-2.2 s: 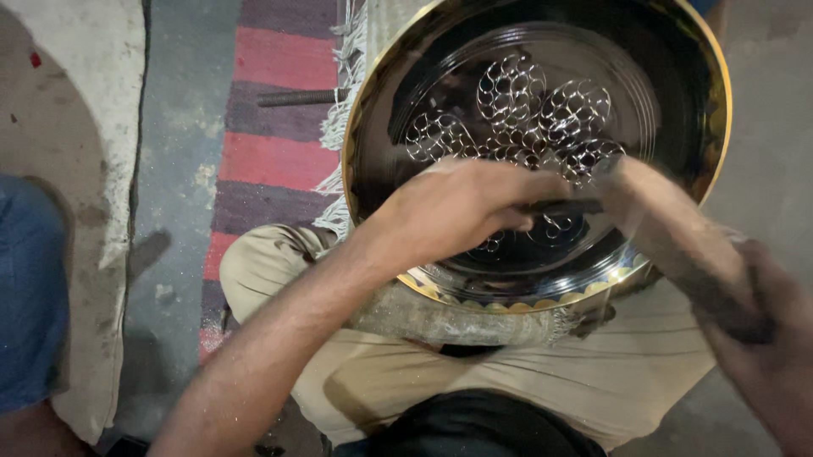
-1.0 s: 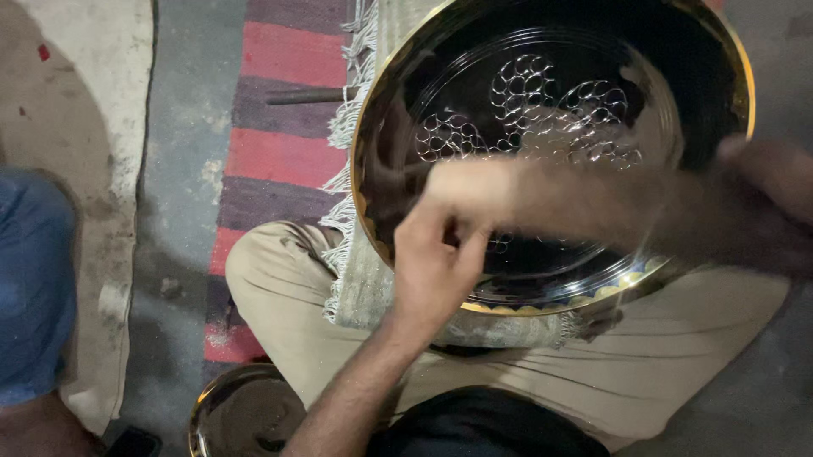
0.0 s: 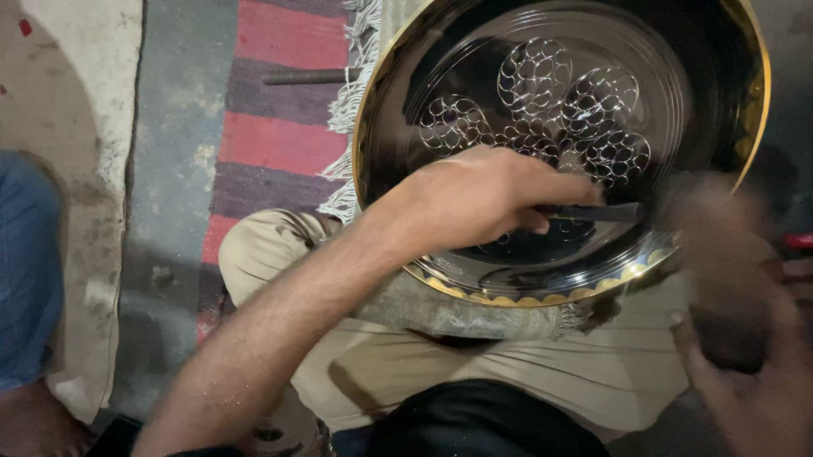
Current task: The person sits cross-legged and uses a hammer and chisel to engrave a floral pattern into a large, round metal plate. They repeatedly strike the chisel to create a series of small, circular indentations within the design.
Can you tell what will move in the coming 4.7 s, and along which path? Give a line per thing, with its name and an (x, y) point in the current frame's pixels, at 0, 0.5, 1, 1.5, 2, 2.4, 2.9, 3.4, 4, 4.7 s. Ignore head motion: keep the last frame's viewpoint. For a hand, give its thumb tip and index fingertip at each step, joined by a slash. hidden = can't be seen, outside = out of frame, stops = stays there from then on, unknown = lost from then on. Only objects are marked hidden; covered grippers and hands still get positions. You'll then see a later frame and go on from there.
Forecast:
metal chisel: (591, 212) (590, 250) (580, 210) (530, 183) (461, 215) (553, 194) (558, 192) (582, 237) (569, 209) (481, 196)
wooden mallet stick: (722, 273) (670, 305) (764, 295) (700, 132) (603, 191) (708, 203) (782, 278) (731, 298) (771, 313) (607, 158)
left hand: (547, 220)/(602, 194) (545, 236)/(591, 237) (540, 221)/(583, 194) (512, 214)/(518, 169) (494, 207)/(470, 191) (534, 224)/(556, 173) (534, 221)/(556, 168) (535, 230)/(592, 215) (534, 229)/(578, 184) (495, 218)/(481, 178)
right hand: (675, 325)/(721, 299) (635, 343)/(696, 321) (681, 324)/(714, 288) (689, 233)/(699, 198) (684, 203)/(689, 171) (671, 242)/(682, 213) (707, 289)/(719, 292) (663, 333)/(744, 290) (678, 318)/(717, 302) (689, 212)/(716, 199)

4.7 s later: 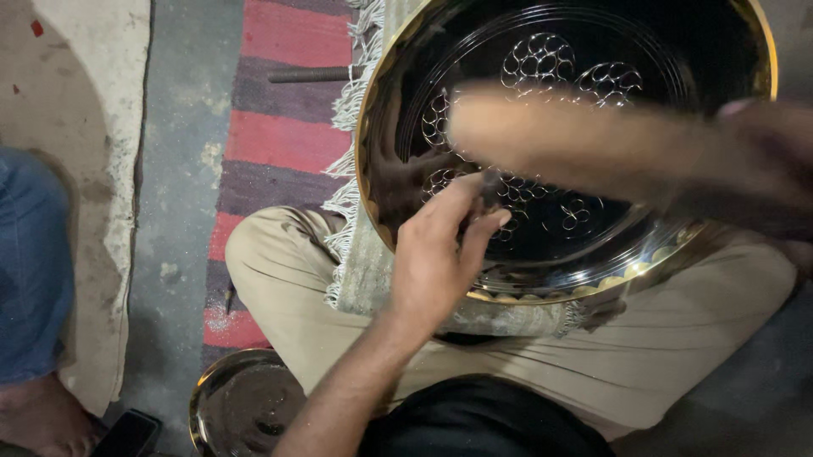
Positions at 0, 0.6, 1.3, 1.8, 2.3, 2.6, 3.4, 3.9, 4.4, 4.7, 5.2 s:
metal chisel: (486, 193) (535, 185) (543, 190) (515, 180) (513, 184) (509, 185) (574, 170) (563, 167) (573, 181) (588, 205) (576, 183)
wooden mallet stick: (616, 155) (682, 186) (694, 200) (734, 192) (667, 144) (656, 115) (733, 192) (782, 117) (724, 195) (789, 260) (766, 289)
left hand: (501, 215)/(487, 175) (529, 216)/(531, 172) (533, 219)/(547, 169) (517, 213)/(510, 159) (516, 214)/(504, 162) (514, 212)/(499, 167) (549, 202)/(572, 147) (547, 194)/(563, 137) (546, 211)/(573, 158) (549, 223)/(600, 180) (548, 211)/(593, 157)
right hand: (700, 210)/(728, 196) (709, 262)/(739, 247) (710, 275)/(738, 259) (692, 270)/(718, 245) (710, 261)/(735, 240) (703, 227)/(724, 202) (714, 263)/(733, 248) (724, 240)/(736, 239) (723, 262)/(736, 245) (707, 297)/(726, 271) (667, 325)/(715, 310)

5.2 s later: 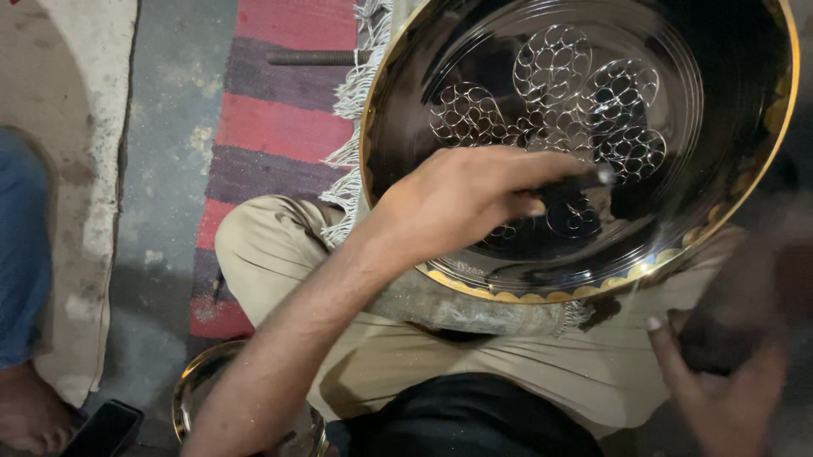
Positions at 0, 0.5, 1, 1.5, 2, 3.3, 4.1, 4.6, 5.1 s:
metal chisel: (574, 183) (594, 185) (516, 163) (466, 196) (521, 184) (513, 172) (521, 158) (462, 200) (431, 199)
wooden mallet stick: (750, 292) (709, 212) hidden hidden hidden (689, 282) (663, 100) (577, 131) (569, 149)
left hand: (545, 209)/(593, 157) (549, 212)/(597, 160) (515, 188)/(506, 145) (502, 193)/(472, 190) (518, 204)/(520, 158) (520, 200)/(519, 139) (514, 193)/(507, 141) (497, 193)/(472, 185) (478, 197)/(439, 192)
right hand: (653, 325)/(700, 311) (698, 289)/(737, 248) unknown

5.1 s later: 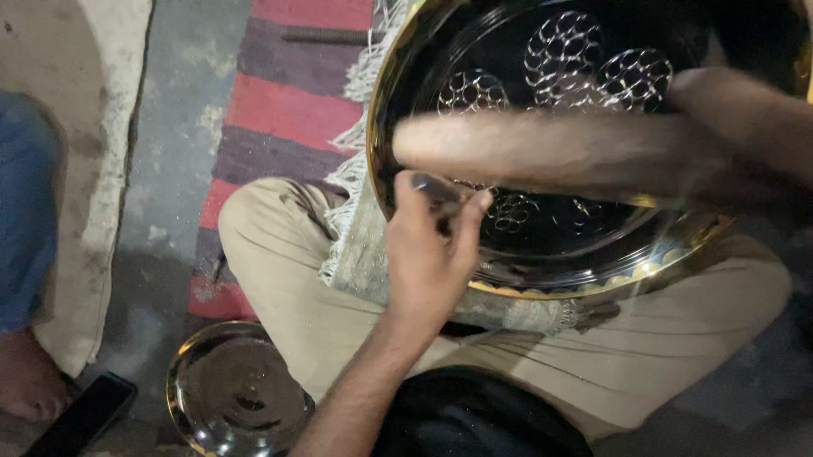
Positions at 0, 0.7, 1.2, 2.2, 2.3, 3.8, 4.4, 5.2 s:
metal chisel: (436, 194) (570, 211) (600, 268) (484, 188) (484, 186) (557, 220) (577, 275) (586, 287)
wooden mallet stick: (578, 155) (769, 305) (675, 357) (640, 261) (628, 234) (760, 359) (638, 361) (636, 393)
left hand: (483, 195)/(444, 188) (560, 243)/(601, 198) (559, 263)/(613, 255) (510, 209)/(489, 168) (510, 210)/(487, 167) (536, 244)/(563, 198) (544, 268)/(598, 260) (545, 272)/(597, 276)
right hand: (706, 136)/(723, 129) (706, 286)/(727, 293) (579, 389)/(647, 378) (646, 332)/(688, 274) (677, 302)/(689, 227) (692, 334)/(707, 354) (617, 389)/(666, 370) (589, 390)/(636, 385)

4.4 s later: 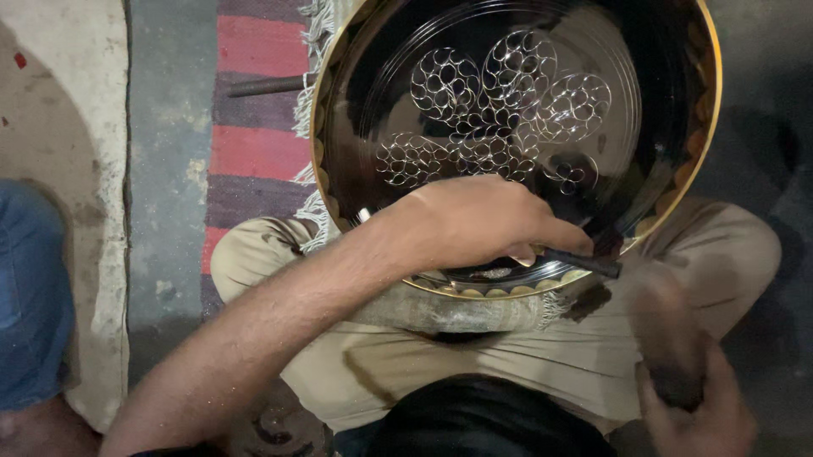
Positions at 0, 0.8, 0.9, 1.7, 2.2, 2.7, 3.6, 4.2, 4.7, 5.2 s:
metal chisel: (578, 260) (589, 271) (592, 267) (462, 201) (457, 205) (475, 216) (584, 256) (464, 199) (569, 241) (579, 247)
wooden mallet stick: (664, 336) (667, 369) (681, 371) (650, 224) (722, 93) (650, 103) (743, 312) (710, 166) (692, 300) (698, 312)
left hand: (543, 259)/(597, 242) (546, 262)/(600, 258) (549, 260)/(607, 248) (493, 220)/(463, 188) (494, 218)/(460, 200) (506, 224)/(483, 196) (541, 251)/(603, 236) (460, 234)/(465, 174) (531, 256)/(577, 224) (535, 259)/(587, 237)
right hand: (648, 368)/(694, 341) (619, 374)/(666, 361) (626, 369)/(662, 359) (681, 299)/(711, 240) (698, 163)/(695, 127) (634, 123)/(637, 70) (704, 370)/(749, 319) (621, 251)/(705, 209) (616, 359)/(665, 326) (637, 332)/(691, 317)

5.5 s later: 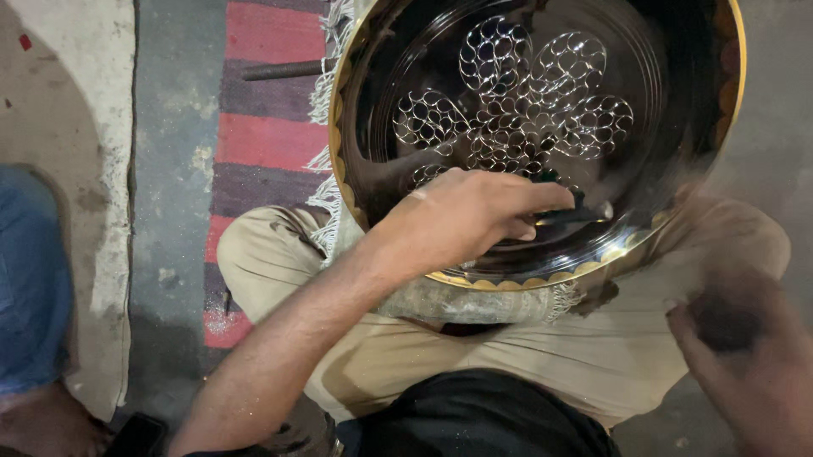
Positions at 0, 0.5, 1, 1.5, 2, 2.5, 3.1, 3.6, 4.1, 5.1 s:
metal chisel: (572, 215) (556, 207) (457, 211) (449, 250) (456, 221) (534, 218) (568, 232) (571, 271) (537, 192) (586, 236)
wooden mallet stick: (730, 279) (769, 228) (646, 194) (582, 193) (557, 157) (732, 197) (762, 272) (700, 358) (733, 237) (730, 311)
left hand: (538, 238)/(577, 193) (521, 231)/(548, 188) (492, 224)/(459, 201) (476, 226)/(463, 208) (490, 221)/(468, 208) (518, 243)/(535, 196) (533, 248)/(577, 209) (530, 259)/(578, 263) (516, 225)/(554, 169) (543, 236)/(598, 222)
right hand: (676, 309)/(729, 297) (697, 267)/(695, 242) (710, 231)/(716, 183) (652, 143)/(656, 100) (663, 147)/(670, 111) (666, 192)/(680, 160) (687, 310)/(704, 289) (622, 363)/(671, 351) (633, 297)/(685, 283) (647, 329)/(693, 320)

